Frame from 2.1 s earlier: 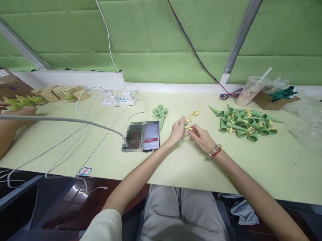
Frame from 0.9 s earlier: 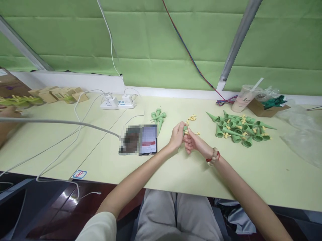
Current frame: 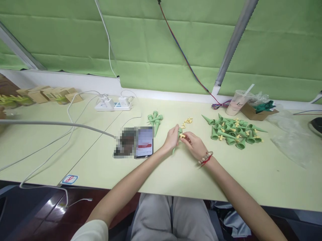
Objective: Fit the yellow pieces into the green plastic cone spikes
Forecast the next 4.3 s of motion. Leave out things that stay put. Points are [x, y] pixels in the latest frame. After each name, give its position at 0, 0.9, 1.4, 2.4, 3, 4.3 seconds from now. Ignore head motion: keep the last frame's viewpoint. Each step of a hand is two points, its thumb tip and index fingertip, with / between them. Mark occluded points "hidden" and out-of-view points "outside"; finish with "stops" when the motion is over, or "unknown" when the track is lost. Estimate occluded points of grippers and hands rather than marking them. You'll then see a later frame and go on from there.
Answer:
green plastic cone spike: [178, 137] [199, 144] [197, 140] [184, 133] [186, 140] [183, 134]
small yellow plastic piece: [182, 136] hidden hidden [188, 131] [189, 137] [187, 133]
left hand: [179, 125]/[181, 134] [186, 133]/[185, 139] [188, 136]/[187, 133] [185, 125]/[188, 132] [188, 129]/[189, 139] [186, 126]/[183, 131]
right hand: [181, 138]/[181, 139] [175, 135]/[180, 146] [198, 133]/[200, 127] [186, 135]/[186, 133] [190, 134]/[192, 140] [189, 132]/[187, 134]

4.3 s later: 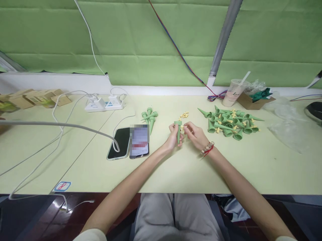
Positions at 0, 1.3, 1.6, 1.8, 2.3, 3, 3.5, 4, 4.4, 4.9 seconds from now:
green plastic cone spike: [179, 131] hidden [176, 130] [176, 131] [166, 128] [174, 128] [171, 128] [172, 128] [166, 133] [170, 133]
small yellow plastic piece: [183, 129] [177, 132] [176, 134] [176, 135] [171, 128] [175, 130] [177, 132] [176, 132] [170, 128] [175, 130]
small yellow plastic pin: [189, 130] [189, 130] [189, 130] [189, 130] [185, 127] [179, 134] [181, 132] [184, 129] [186, 127] [182, 131]
right hand: [184, 128]/[183, 130] [175, 128]/[182, 139] [175, 133]/[180, 142] [179, 127]/[178, 144] [187, 129]/[185, 129] [176, 136]/[176, 133] [181, 131]/[179, 122] [186, 129]/[185, 130] [187, 125]/[182, 124] [182, 129]/[179, 128]

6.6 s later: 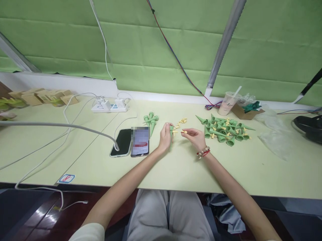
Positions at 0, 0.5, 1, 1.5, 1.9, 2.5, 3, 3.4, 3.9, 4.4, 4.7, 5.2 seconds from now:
green plastic cone spike: [172, 132] [172, 134] [176, 133] [178, 134] [177, 133] [176, 132] stops
small yellow plastic pin: [184, 132] [183, 134] [179, 137] [182, 138] [180, 137] [180, 136] [179, 136] [180, 137] [180, 137] [179, 140] [177, 136] [177, 136]
left hand: [168, 123]/[173, 127] [167, 123]/[174, 126] [175, 130]/[178, 131] [178, 131]/[180, 132] [176, 129]/[178, 131] [175, 128]/[178, 130] [174, 127]/[178, 130] [175, 128]/[178, 131] [176, 128]/[179, 131] [178, 131]/[179, 134] [172, 125]/[176, 130] [172, 127]/[176, 130]
right hand: [181, 134]/[182, 131] [180, 136]/[180, 132] [179, 136]/[178, 140] [181, 132]/[184, 145] [181, 132]/[180, 143] [180, 131]/[180, 141] [180, 131]/[178, 141] [181, 132]/[180, 144] [179, 133]/[181, 144] [178, 134]/[181, 145] [178, 137]/[181, 143] [178, 134]/[180, 142]

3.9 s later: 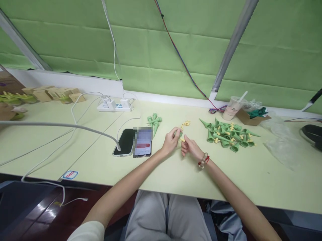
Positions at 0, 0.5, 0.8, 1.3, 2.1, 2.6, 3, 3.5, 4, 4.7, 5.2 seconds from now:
green plastic cone spike: [180, 135] [178, 137] [177, 135] [178, 134] [178, 137] [177, 135] [176, 135] [177, 136] [177, 136] [229, 124] [229, 130]
left hand: [180, 130]/[182, 134] [181, 133]/[182, 136] [176, 127]/[179, 132] [176, 129]/[179, 132] [180, 136]/[181, 136] [177, 132]/[180, 133] [176, 132]/[180, 133] [180, 133]/[182, 134] [179, 132]/[180, 133] [173, 130]/[167, 125] [166, 130]/[166, 127]
right hand: [183, 135]/[184, 147] [182, 136]/[184, 148] [181, 139]/[184, 146] [182, 137]/[183, 144] [181, 137]/[183, 146] [180, 138]/[182, 144] [179, 139]/[182, 145] [177, 144]/[179, 142] [181, 139]/[178, 144] [226, 124]/[231, 119] [228, 130]/[228, 125]

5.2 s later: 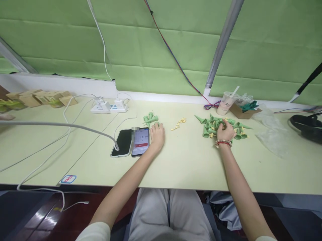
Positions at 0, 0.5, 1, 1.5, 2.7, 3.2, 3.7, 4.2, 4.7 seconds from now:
green plastic cone spike: [155, 125] [163, 124] [172, 128] [166, 127] [179, 135] [178, 128] [173, 127] [168, 130] [166, 134]
small yellow plastic piece: hidden hidden hidden hidden [190, 123] [184, 128] [187, 127] [178, 129] [175, 134]
left hand: [163, 129]/[163, 126] [161, 133]/[167, 121] [174, 128]/[168, 120] [169, 126]/[163, 119] [179, 130]/[181, 130] [177, 130]/[176, 126] [173, 123]/[174, 127] [163, 120]/[176, 127] [168, 124]/[170, 130]
right hand: [222, 125]/[222, 120] [219, 125]/[224, 120] [219, 124]/[224, 119] [188, 129]/[183, 125] [190, 123]/[189, 122] [184, 126]/[183, 126] [188, 124]/[186, 126] [182, 129]/[181, 131] [176, 135]/[177, 135]

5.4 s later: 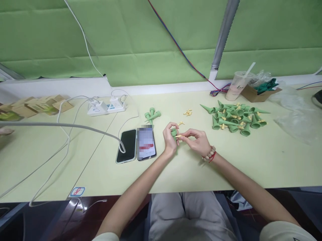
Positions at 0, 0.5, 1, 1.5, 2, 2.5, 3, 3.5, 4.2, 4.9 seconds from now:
green plastic cone spike: [175, 134] [179, 135] [176, 134] [182, 135] [180, 135] [181, 139] [180, 139] [182, 136] [180, 140] [177, 138]
small yellow plastic piece: [179, 137] [181, 142] [180, 138] [184, 140] [181, 139] [185, 133] [182, 135] [184, 141] [183, 138] [182, 136]
left hand: [174, 127]/[179, 128] [178, 133]/[182, 132] [173, 129]/[177, 125] [180, 133]/[181, 126] [175, 130]/[179, 126] [178, 124]/[183, 129] [174, 124]/[178, 123] [178, 127]/[183, 124] [174, 123]/[179, 122] [173, 124]/[179, 124]
right hand: [180, 137]/[180, 138] [180, 138]/[180, 143] [181, 138]/[182, 143] [181, 135]/[189, 145] [182, 135]/[185, 146] [186, 126]/[184, 139] [184, 136]/[184, 143] [181, 136]/[185, 145] [184, 134]/[187, 146] [184, 137]/[182, 139]

